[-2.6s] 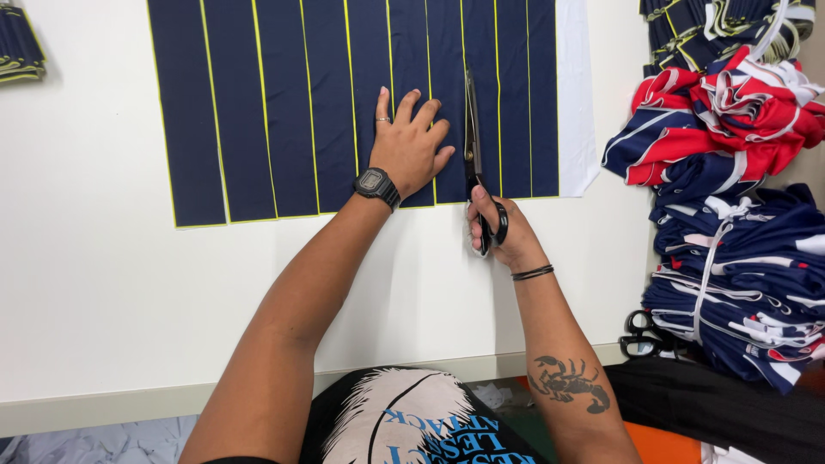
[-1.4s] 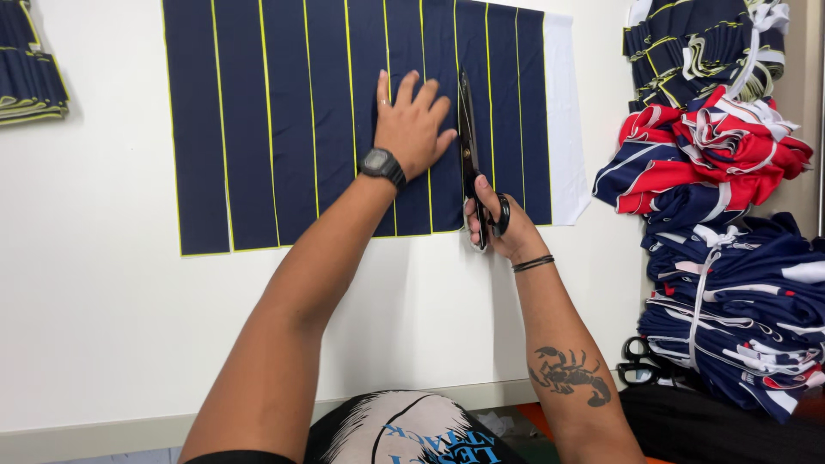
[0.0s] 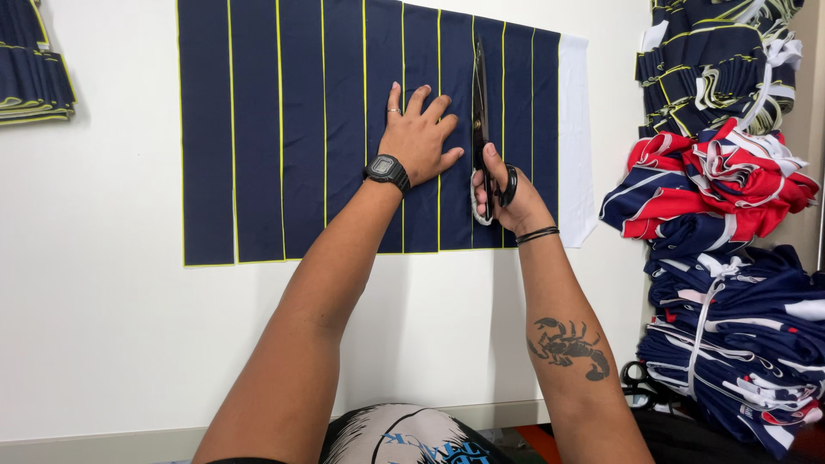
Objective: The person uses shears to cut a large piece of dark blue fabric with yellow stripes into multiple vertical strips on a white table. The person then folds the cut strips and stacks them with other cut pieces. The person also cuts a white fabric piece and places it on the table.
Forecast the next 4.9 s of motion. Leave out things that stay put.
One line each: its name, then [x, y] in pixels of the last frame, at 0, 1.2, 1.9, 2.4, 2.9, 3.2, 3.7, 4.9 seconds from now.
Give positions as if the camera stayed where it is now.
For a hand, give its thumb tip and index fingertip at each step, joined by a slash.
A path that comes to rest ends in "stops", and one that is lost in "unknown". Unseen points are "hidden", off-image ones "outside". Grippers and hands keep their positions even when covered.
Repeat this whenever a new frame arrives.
large black-handled shears: [480, 131] [474, 103] [479, 113] [510, 329] [490, 314] [486, 309] [486, 310] [486, 268]
left hand: [458, 153]/[451, 123] [456, 84]/[448, 43] [455, 86]/[450, 48] [471, 155]/[470, 148] [452, 235]/[452, 227] [453, 236]/[453, 226] [453, 236]/[453, 228] [452, 237]/[449, 233]
right hand: [490, 142]/[478, 183] [482, 117]/[471, 158] [490, 137]/[475, 172] [512, 369]/[502, 382] [493, 350]/[482, 367] [494, 347]/[483, 364] [489, 345]/[484, 367] [490, 300]/[481, 323]

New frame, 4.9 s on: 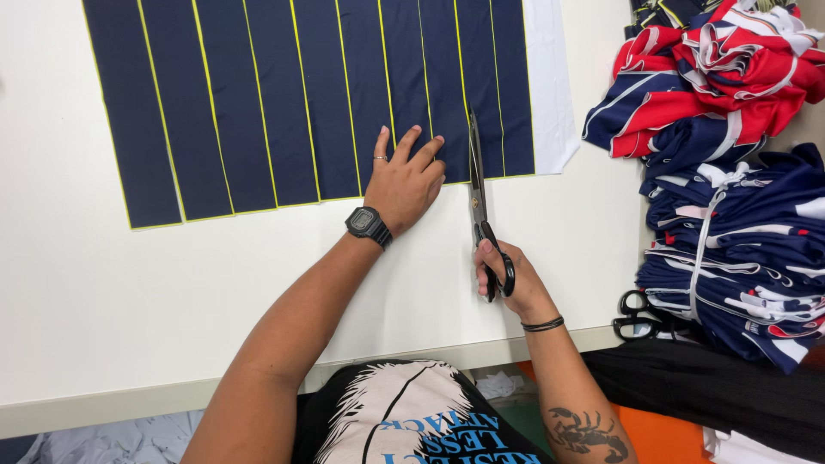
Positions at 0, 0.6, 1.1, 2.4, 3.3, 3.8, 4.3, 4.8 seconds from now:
large black-handled shears: [478, 206] [476, 188] [472, 180] [473, 143] [465, 115] [462, 100] [461, 78] [464, 74]
left hand: [440, 177]/[436, 173] [439, 178]/[435, 173] [439, 179]/[435, 174] [454, 130]/[446, 100] [448, 77]/[440, 40] [446, 75]/[437, 39] [446, 73]/[436, 37] [448, 32]/[437, 2]
right hand: [484, 239]/[477, 264] [484, 220]/[476, 248] [471, 211]/[476, 238] [481, 167]/[473, 200] [475, 135]/[466, 174] [462, 128]/[465, 162] [471, 95]/[463, 139] [474, 94]/[464, 138]

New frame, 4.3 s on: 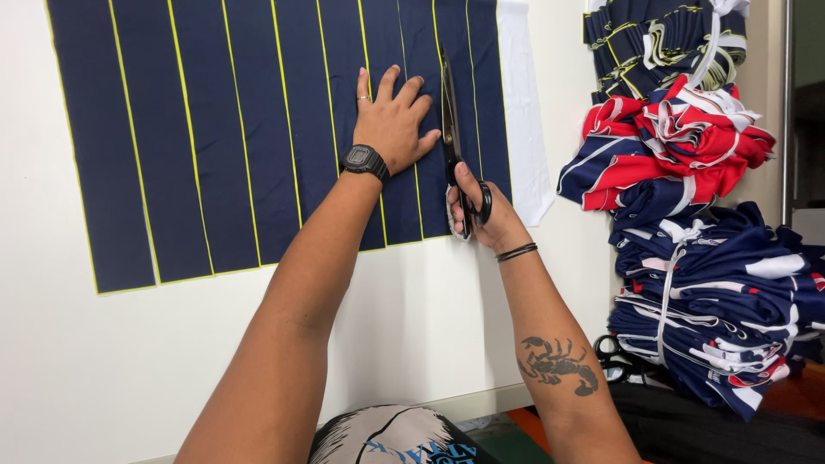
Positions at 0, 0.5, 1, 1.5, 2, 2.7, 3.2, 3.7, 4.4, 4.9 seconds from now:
large black-handled shears: [451, 144] [453, 140] [449, 118] [447, 107] [445, 99] [450, 90] [511, 355] [489, 302] [487, 298] [486, 281]
left hand: [435, 135]/[425, 102] [437, 98]/[425, 69] [433, 98]/[422, 58] [432, 99]/[422, 59] [433, 97]/[422, 58] [431, 97]/[421, 58] [455, 151]/[452, 131] [451, 225]/[449, 213] stops
right hand: [461, 162]/[453, 200] [463, 160]/[454, 199] [459, 136]/[451, 177] [458, 121]/[451, 163] [450, 114]/[448, 154] [468, 108]/[455, 147] [520, 392]/[504, 406] [499, 341]/[488, 360] [494, 334]/[488, 354] [496, 315]/[484, 337]

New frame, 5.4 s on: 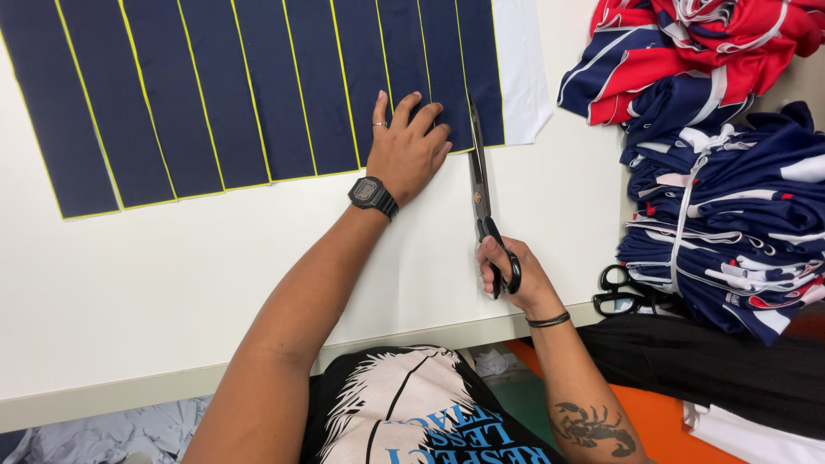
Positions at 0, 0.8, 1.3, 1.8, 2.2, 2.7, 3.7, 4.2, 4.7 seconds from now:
large black-handled shears: [481, 202] [478, 168] [476, 159] [476, 138] [474, 138] [473, 129] [470, 101] [468, 83] [470, 73]
left hand: [446, 146]/[443, 134] [446, 146]/[444, 133] [446, 148]/[443, 136] [447, 149]/[444, 136] [451, 97]/[448, 71] [445, 96]/[436, 69] [443, 94]/[434, 71] [444, 90]/[434, 67] [441, 28]/outside
right hand: [487, 234]/[481, 260] [490, 201]/[479, 231] [477, 195]/[481, 223] [485, 168]/[477, 199] [486, 166]/[475, 200] [486, 155]/[476, 189] [480, 125]/[473, 163] [470, 109]/[473, 145] [486, 91]/[475, 138]

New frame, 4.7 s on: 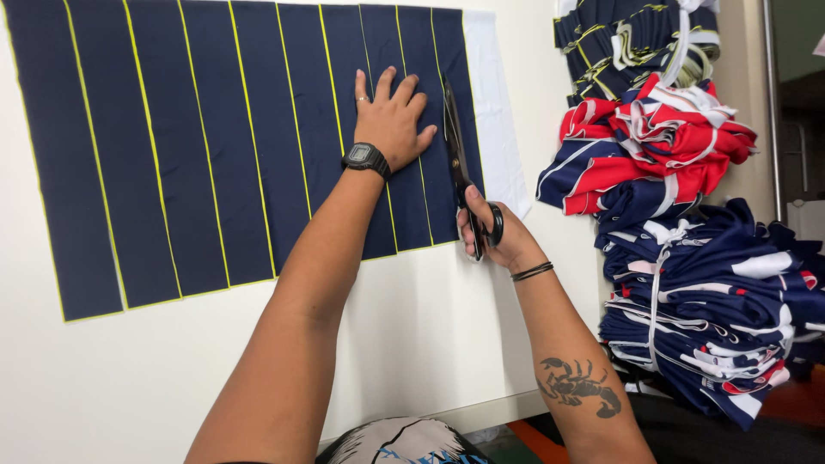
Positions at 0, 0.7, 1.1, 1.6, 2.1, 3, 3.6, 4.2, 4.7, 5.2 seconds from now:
large black-handled shears: [458, 168] [452, 152] [450, 136] [453, 125] [449, 113] [448, 91] [446, 78] [481, 131] [502, 334] [489, 306]
left hand: [430, 126]/[418, 97] [427, 121]/[416, 92] [427, 124]/[416, 93] [429, 86]/[418, 48] [429, 86]/[417, 50] unknown
right hand: [472, 184]/[462, 222] [460, 170]/[458, 205] [459, 155]/[456, 192] [464, 141]/[457, 182] [453, 135]/[455, 170] [461, 103]/[454, 148] [458, 88]/[452, 135] [498, 180]/[478, 200] [519, 382]/[500, 392] [504, 350]/[488, 364]

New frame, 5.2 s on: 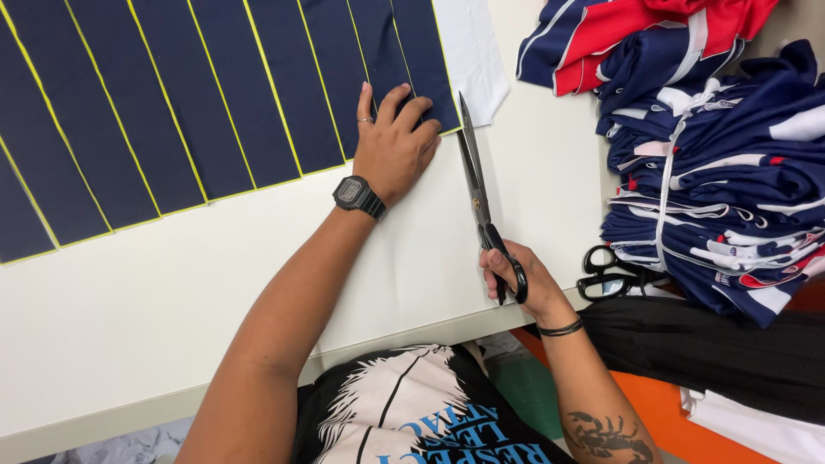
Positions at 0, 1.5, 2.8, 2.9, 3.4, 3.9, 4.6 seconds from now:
large black-handled shears: [480, 205] [465, 156] [456, 125] [456, 121] [455, 101] [447, 73] [441, 42]
left hand: [436, 138]/[434, 130] [434, 142]/[433, 133] [436, 91]/[429, 72] [431, 80]/[418, 49] [427, 76]/[413, 44] stops
right hand: [494, 250]/[484, 267] [476, 198]/[473, 226] [470, 164]/[466, 197] [473, 160]/[466, 194] [466, 139]/[464, 173] [463, 107]/[458, 148] [455, 69]/[453, 117]

